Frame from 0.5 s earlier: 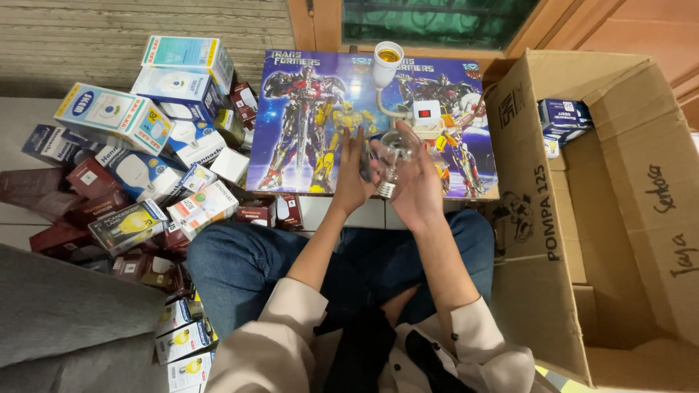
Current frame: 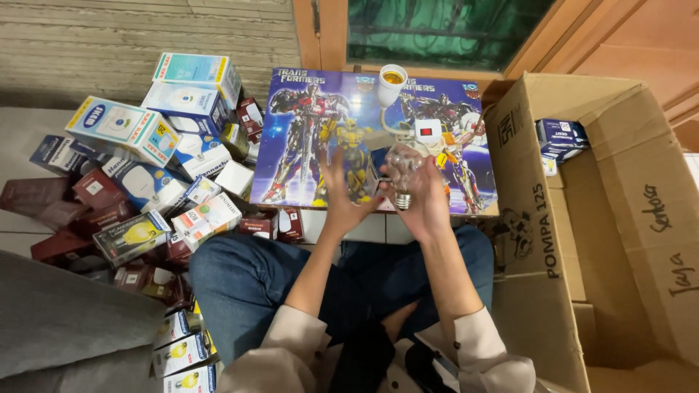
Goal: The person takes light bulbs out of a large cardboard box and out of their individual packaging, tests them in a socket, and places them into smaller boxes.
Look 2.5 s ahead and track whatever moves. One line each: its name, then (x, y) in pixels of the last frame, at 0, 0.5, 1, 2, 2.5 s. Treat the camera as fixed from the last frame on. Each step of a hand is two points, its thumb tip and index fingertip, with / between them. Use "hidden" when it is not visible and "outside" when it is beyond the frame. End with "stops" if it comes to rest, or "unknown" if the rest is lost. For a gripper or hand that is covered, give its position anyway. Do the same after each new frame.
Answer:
clear glass light bulb: (403, 171) (421, 83) (403, 31) (410, 63) (474, 265)
left hand: (386, 194)/(341, 145) (387, 119)/(352, 83) (403, 90)/(384, 63) (411, 77)/(388, 54) (331, 170)/(287, 135)
right hand: (435, 155)/(401, 146) (430, 88)/(454, 44) (401, 35)/outside (438, 159)/(445, 108) (497, 249)/(519, 217)

